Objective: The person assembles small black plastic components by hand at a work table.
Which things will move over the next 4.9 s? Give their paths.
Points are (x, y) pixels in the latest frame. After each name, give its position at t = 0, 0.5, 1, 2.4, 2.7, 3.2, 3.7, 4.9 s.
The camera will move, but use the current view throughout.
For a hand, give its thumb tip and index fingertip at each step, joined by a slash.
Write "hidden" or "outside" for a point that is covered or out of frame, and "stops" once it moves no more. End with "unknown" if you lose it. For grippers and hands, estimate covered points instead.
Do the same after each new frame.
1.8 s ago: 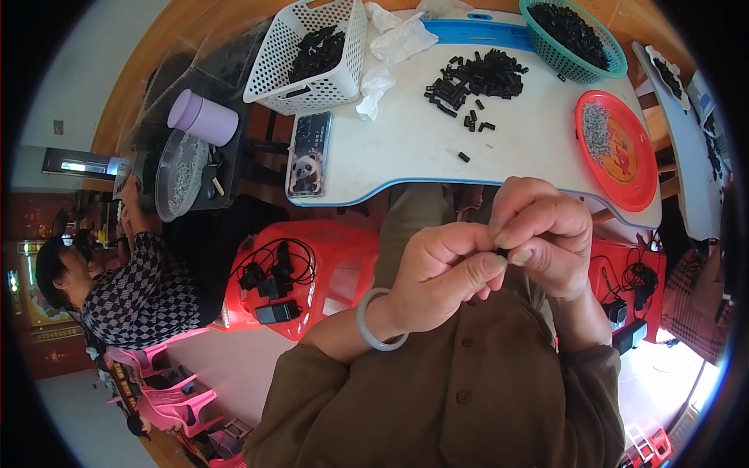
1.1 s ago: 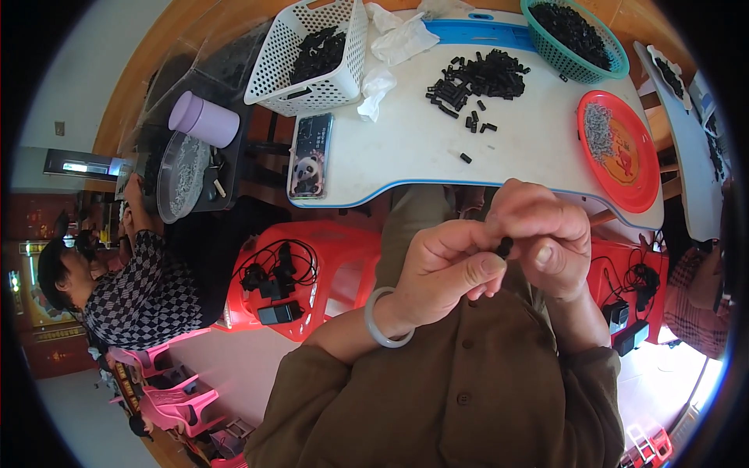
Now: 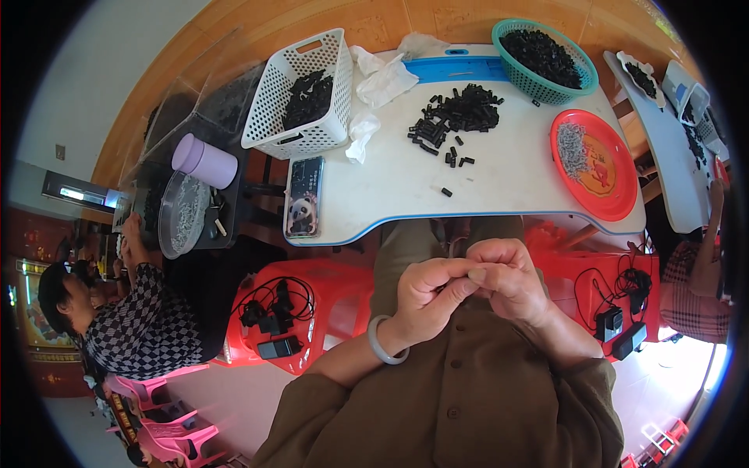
small black plastic tube: (446, 192) (446, 192) (446, 192) (458, 200) (457, 224) (464, 252) (455, 250) (469, 251)
left hand: (473, 283)/(482, 273) (461, 265)/(466, 252) (322, 140)/(320, 136) (455, 208)/(463, 193) (455, 232)/(462, 215) (466, 269)/(473, 247) (456, 262)/(459, 246) (467, 259)/(470, 248)
right hand: (469, 273)/(472, 284) (460, 258)/(465, 275) (489, 201)/(496, 212) (469, 170)/(467, 162) (483, 160)/(483, 155) (532, 170)/(521, 177) (558, 169)/(550, 162) (573, 181)/(578, 179)

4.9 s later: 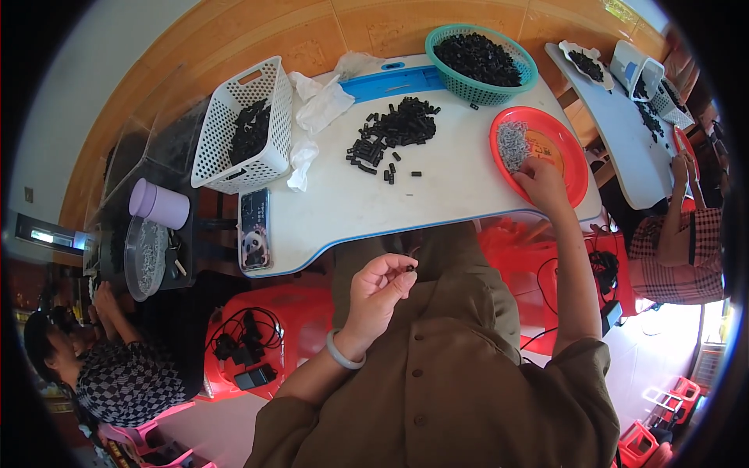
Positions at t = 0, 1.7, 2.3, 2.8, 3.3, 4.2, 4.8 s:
small black plastic tube: (411, 268) (422, 272) (421, 269) (425, 269) (435, 260) (405, 258) (408, 266)
small metal spring: hidden hidden hidden hidden (480, 221) (418, 247) (418, 261)
left hand: (411, 275)/(412, 264) (424, 278)/(424, 268) (421, 277)/(422, 266) (426, 276)/(427, 266) (441, 270)/(436, 253) (413, 259)/(409, 249) (417, 269)/(411, 266)
right hand: (519, 178)/(524, 176) (521, 179)/(523, 175) (529, 168)/(528, 170) (541, 157)/(540, 161) (489, 209)/(484, 224) (430, 239)/(426, 244) (427, 256)/(428, 255)

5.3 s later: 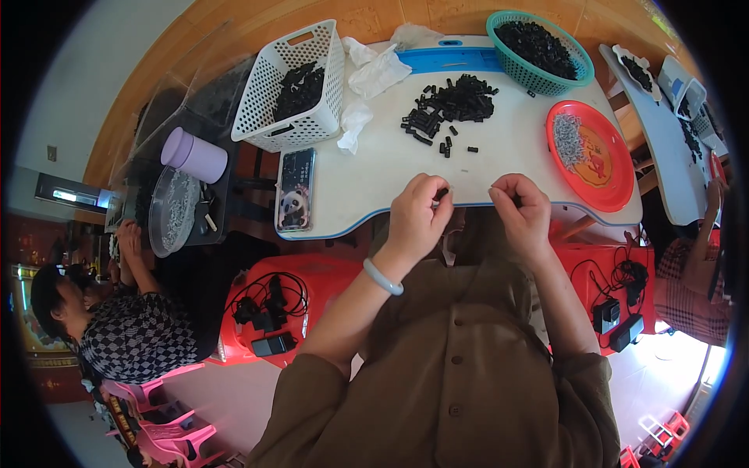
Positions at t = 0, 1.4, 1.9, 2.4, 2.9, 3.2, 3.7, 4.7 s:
small black plastic tube: (441, 193) (488, 252) (486, 253) (477, 264) (478, 272) stops
small metal spring: (490, 191) (498, 244) (490, 251) (485, 258) (486, 266) (485, 270) hidden hidden
left hand: (448, 197)/(445, 192) (494, 269)/(485, 250) (483, 262)/(480, 242) (479, 277)/(473, 248) (485, 284)/(476, 272) (484, 287)/(477, 272) (482, 290)/(479, 275) (484, 286)/(480, 269)
right hand: (494, 194)/(496, 193) (507, 240)/(504, 233) (497, 255)/(498, 244) (493, 262)/(498, 255) (493, 271)/(499, 265) (495, 273)/(498, 269) (495, 278)/(490, 267) (509, 229)/(495, 212)

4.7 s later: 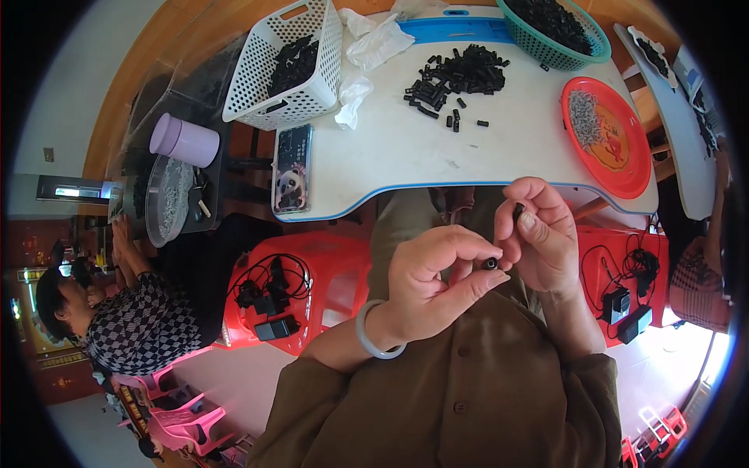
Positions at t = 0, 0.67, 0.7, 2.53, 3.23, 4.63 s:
small black plastic cap: (518, 212) (524, 238) (524, 241) (500, 250) hidden hidden
left hand: (498, 279)/(494, 259) (505, 279)/(505, 260) (503, 279)/(506, 261) (496, 268)/(496, 250) (494, 257)/(495, 243) (478, 130)/(478, 128)
right hand: (528, 214)/(512, 194) (537, 239)/(521, 226) (538, 242)/(522, 228) (503, 255)/(492, 270) (487, 245)/(481, 258) (533, 220)/(523, 225)

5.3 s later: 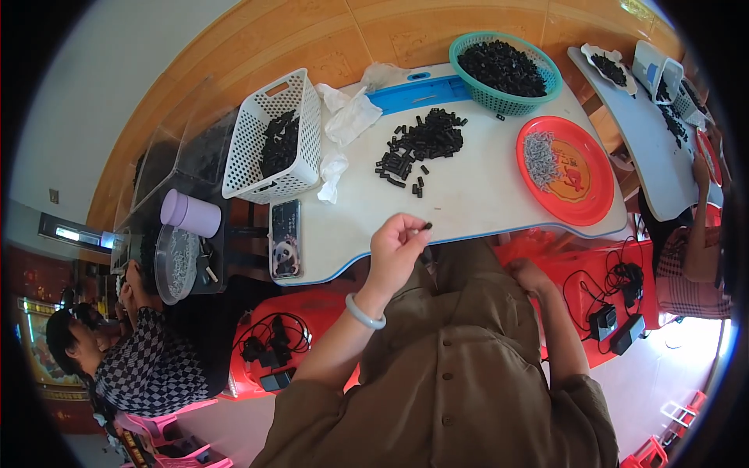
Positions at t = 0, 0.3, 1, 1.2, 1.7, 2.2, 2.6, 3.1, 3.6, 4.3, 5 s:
small black plastic tube: (427, 226) (428, 280) (416, 312) (414, 311) (416, 316) (407, 323) (422, 312) (405, 306) (400, 285) (383, 266) (401, 243)
small metal spring: (439, 208) (439, 208) (439, 208) (439, 208) (439, 208) (439, 208) (439, 208) hidden hidden hidden (418, 221)
left hand: (427, 234)/(424, 231) (428, 281)/(423, 279) (418, 313)/(416, 303) (416, 315)/(417, 304) (417, 319)/(418, 310) (406, 326)/(407, 315) (420, 314)/(422, 305) (405, 309)/(405, 298) (401, 291)/(401, 282) (387, 272)/(387, 263) (403, 259)/(382, 215)
right hand: (509, 272)/(503, 273) (512, 275)/(508, 275) (500, 265)/(494, 263) (512, 281)/(504, 280) (497, 264)/(494, 264) (497, 267)/(497, 261) (453, 248)/(449, 239) (440, 210)/(435, 204) (440, 211)/(438, 205) (431, 224)/(423, 222) (420, 205)/(405, 180)

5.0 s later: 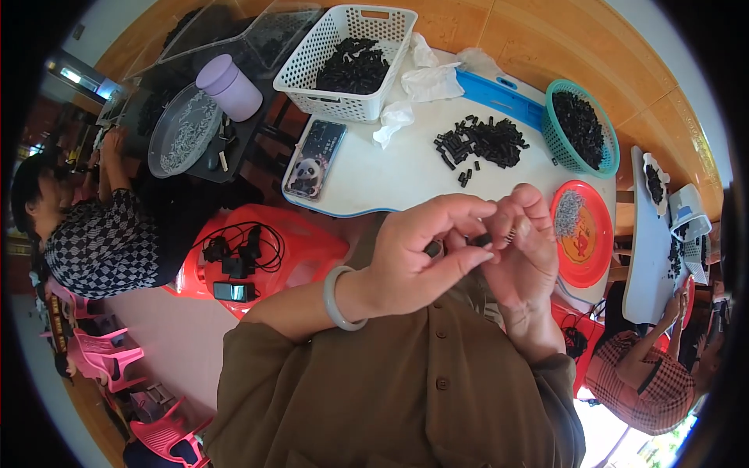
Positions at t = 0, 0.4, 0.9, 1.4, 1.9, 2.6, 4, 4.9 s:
small black plastic tube: (481, 240) (494, 249) (479, 252) (484, 244) (484, 237) (468, 235) hidden hidden
small metal spring: (511, 234) (516, 244) (517, 247) (497, 249) (492, 236) hidden hidden hidden
left hand: (478, 254)/(486, 212) (477, 271)/(491, 231) (489, 275)/(475, 248) (465, 241)/(473, 237) (464, 231)/(477, 232) (465, 242)/(473, 235) (496, 241)/(495, 241) (478, 239)/(475, 233)
right hand: (527, 226)/(517, 196) (534, 237)/(532, 201) (535, 241)/(536, 213) (512, 253)/(529, 235) (504, 238)/(519, 223) (479, 237)/(478, 226) (555, 241)/(557, 235) (567, 239)/(567, 236)

